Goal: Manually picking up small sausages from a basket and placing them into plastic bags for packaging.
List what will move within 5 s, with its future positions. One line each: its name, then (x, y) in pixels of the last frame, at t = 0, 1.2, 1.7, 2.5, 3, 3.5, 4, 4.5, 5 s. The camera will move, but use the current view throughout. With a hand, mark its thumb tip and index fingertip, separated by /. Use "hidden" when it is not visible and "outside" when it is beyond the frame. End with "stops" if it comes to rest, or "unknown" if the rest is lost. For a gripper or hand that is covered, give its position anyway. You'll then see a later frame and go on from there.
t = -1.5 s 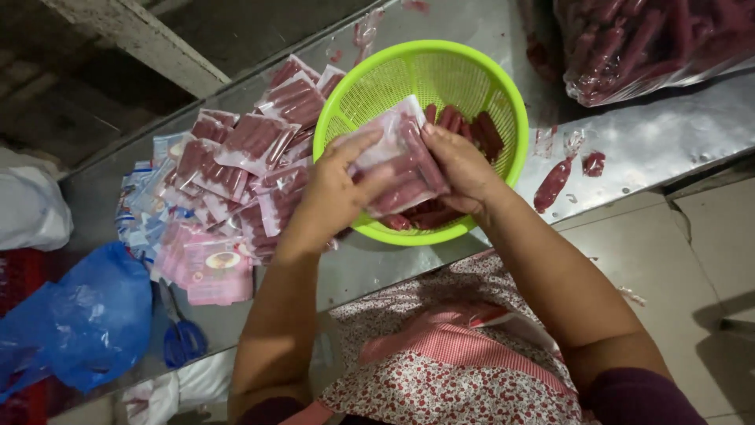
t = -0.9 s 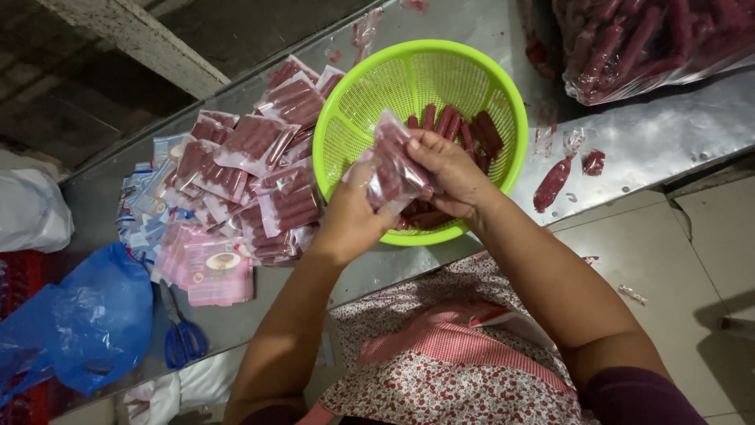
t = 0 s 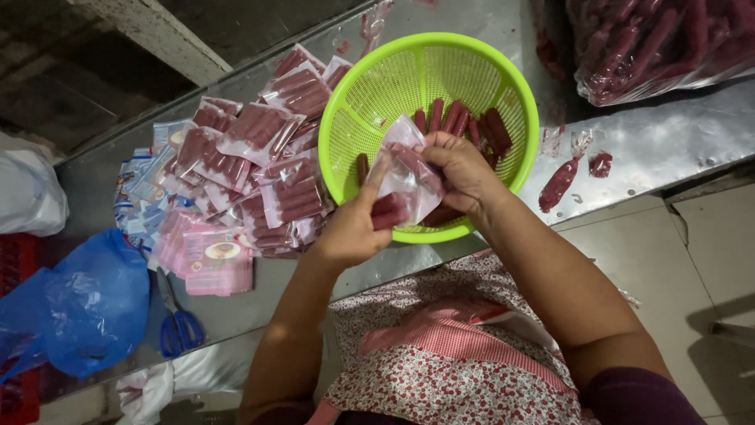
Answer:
pink and clear plastic pouch: (403, 175) (402, 156) (416, 151) (413, 147) (394, 171) (383, 179) (378, 198) (206, 172) (290, 150)
left hand: (391, 239)/(385, 161) (373, 196)/(376, 135) (354, 151)/(355, 125) (356, 178)/(358, 162) (354, 193)/(341, 167) (346, 179)/(350, 162) (347, 187)/(349, 191) (179, 158)/(192, 157) (262, 145)/(252, 136)
right hand: (417, 150)/(419, 147) (431, 137)/(391, 153) (434, 145)/(397, 142) (442, 134)/(391, 113) (415, 151)/(394, 144) (405, 157)/(393, 154) (435, 158)/(406, 134) (409, 255)/(400, 223) (410, 249)/(401, 224)

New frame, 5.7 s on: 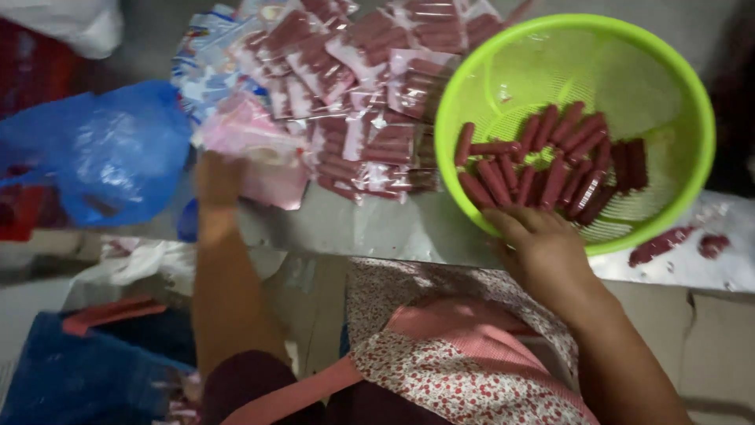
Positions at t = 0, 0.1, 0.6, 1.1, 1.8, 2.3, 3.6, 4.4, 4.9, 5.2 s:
pink and clear plastic pouch: (265, 165) (260, 159) (389, 164) (530, 160) (661, 141) (654, 120) (663, 147) (633, 168) (652, 166) (651, 171)
left hand: (240, 159)/(229, 163) (234, 154)/(223, 163) (351, 176)/(336, 113) (496, 159)/(490, 107) (587, 171)/(601, 156) (590, 189)/(603, 167) (592, 174)/(606, 167) (592, 159)/(601, 156) (481, 161)/(493, 155) (482, 153)/(493, 160)
right hand: (490, 242)/(484, 214) (481, 242)/(478, 217) (397, 225)/(401, 187) (509, 197)/(510, 198) (630, 160)/(626, 172) (610, 165)/(608, 177) (614, 150)/(614, 156) (623, 154)/(635, 169) (661, 168)/(661, 157) (657, 170)/(655, 161)

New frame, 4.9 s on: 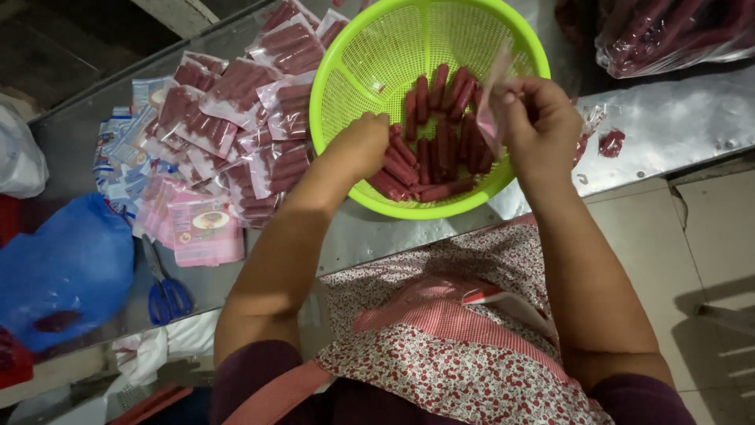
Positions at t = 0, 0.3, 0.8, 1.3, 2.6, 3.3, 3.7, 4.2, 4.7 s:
pink and clear plastic pouch: (494, 100) (490, 107) (489, 106) (489, 107) (465, 109) (435, 143) (441, 149) stops
bunch of small red sausages: (389, 151) (394, 147) (406, 150) (415, 148) (378, 98) (356, 105) (377, 118) (398, 133) (383, 149)
left hand: (375, 152)/(386, 141) (375, 143)/(389, 146) (383, 166)/(415, 152) (390, 182)/(409, 153) (380, 96)/(373, 63) (415, 103)/(375, 63) (431, 115)/(395, 74) (425, 124)/(417, 119) (427, 138)/(411, 117)
right hand: (511, 98)/(504, 89) (504, 102)/(498, 95) (504, 104)/(499, 96) (502, 107)/(497, 100) (477, 116)/(462, 94) (432, 130)/(423, 124) (435, 114)/(424, 113) (437, 104)/(426, 101) (435, 111)/(427, 106)

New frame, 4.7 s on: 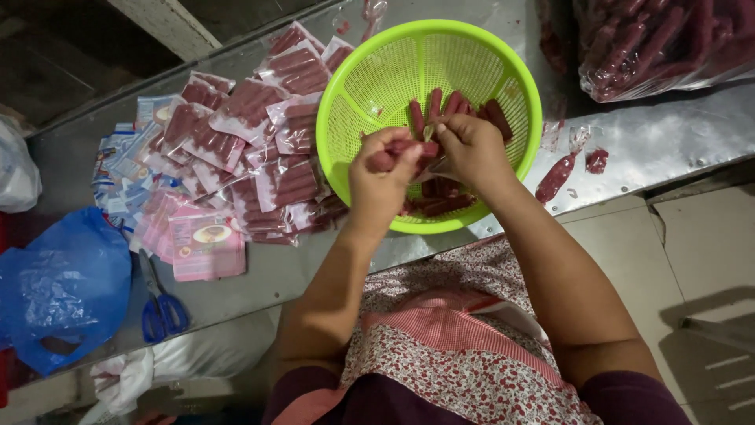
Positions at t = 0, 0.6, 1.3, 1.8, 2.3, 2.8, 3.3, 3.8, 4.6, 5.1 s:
pink and clear plastic pouch: (439, 168) (440, 165) (424, 178) (415, 152) (441, 138) (443, 152) (426, 161) (419, 170) (264, 131) (266, 132)
bunch of small red sausages: (401, 155) (414, 159) (426, 179) (414, 156) (440, 141) (442, 154) (426, 164) (417, 173) (269, 132) (270, 133)
left hand: (427, 153)/(412, 134) (402, 179)/(403, 150) (421, 177)/(420, 155) (394, 174)/(399, 136) (405, 153)/(426, 123) (405, 136)/(405, 107) (363, 136)/(350, 113) (386, 146)/(385, 163) (226, 114)/(228, 108) (184, 237)/(172, 238)
right hand: (433, 130)/(425, 125) (440, 126)/(433, 122) (445, 132)/(440, 103) (430, 162)/(419, 144) (449, 126)/(441, 124) (442, 145)/(441, 123) (437, 145)/(432, 138) (439, 145)/(431, 145) (407, 241)/(401, 217) (405, 237)/(393, 215)

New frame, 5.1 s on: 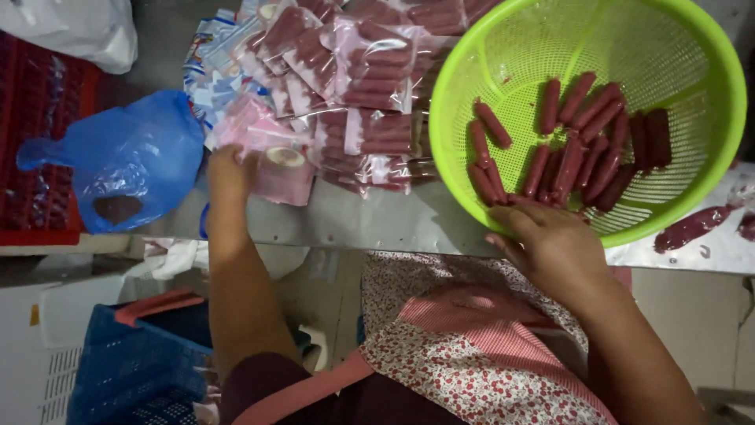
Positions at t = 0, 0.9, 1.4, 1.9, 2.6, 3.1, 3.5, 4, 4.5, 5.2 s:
pink and clear plastic pouch: (278, 168) (322, 134) (585, 85) (586, 181) (639, 158) (643, 117) (641, 127) (625, 130) (616, 156) (728, 165)
left hand: (255, 151)/(244, 147) (316, 145)/(268, 102) (599, 106)/(599, 13) (600, 185)/(621, 166) (593, 170)/(611, 155) (606, 182)/(623, 167) (627, 189)/(645, 164) (611, 188)/(624, 160) (624, 176)/(622, 161) (617, 157)/(612, 112)
right hand: (492, 238)/(487, 210) (410, 227)/(406, 197) (583, 158)/(628, 110) (629, 168)/(616, 193) (656, 164)/(667, 159) (654, 168)/(642, 174) (665, 149)/(647, 173) (644, 154)/(650, 162) (604, 161)/(622, 170) outside

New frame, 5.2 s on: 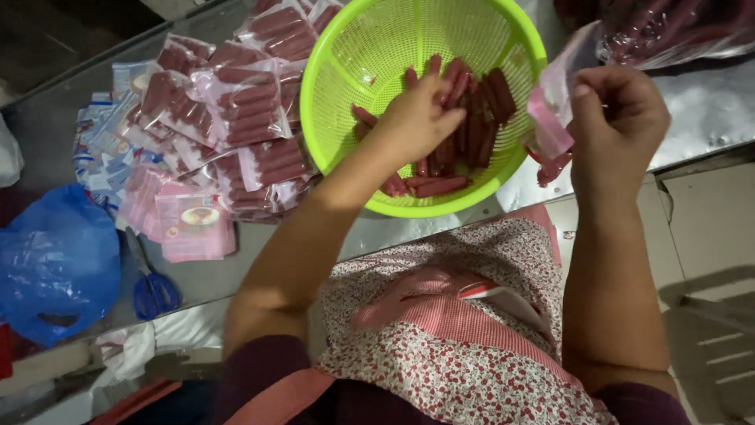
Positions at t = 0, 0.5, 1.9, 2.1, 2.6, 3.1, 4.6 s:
pink and clear plastic pouch: (559, 97) (564, 121) (474, 100) (443, 110) (428, 140) (427, 136) (400, 147)
bunch of small red sausages: (441, 148) (439, 138) (395, 141) (402, 166) (401, 157) (415, 142) (399, 151)
left hand: (461, 119)/(448, 82) (458, 155)/(446, 108) (396, 125)/(417, 94) (403, 156)/(426, 122) (408, 150)/(425, 121) (404, 148)/(407, 120) (359, 180)/(364, 106)
right hand: (580, 88)/(582, 83) (586, 120)/(579, 105) (463, 109)/(452, 90) (442, 118)/(426, 106) (437, 125)/(422, 119) (429, 129)/(416, 122) (421, 152)/(413, 136)

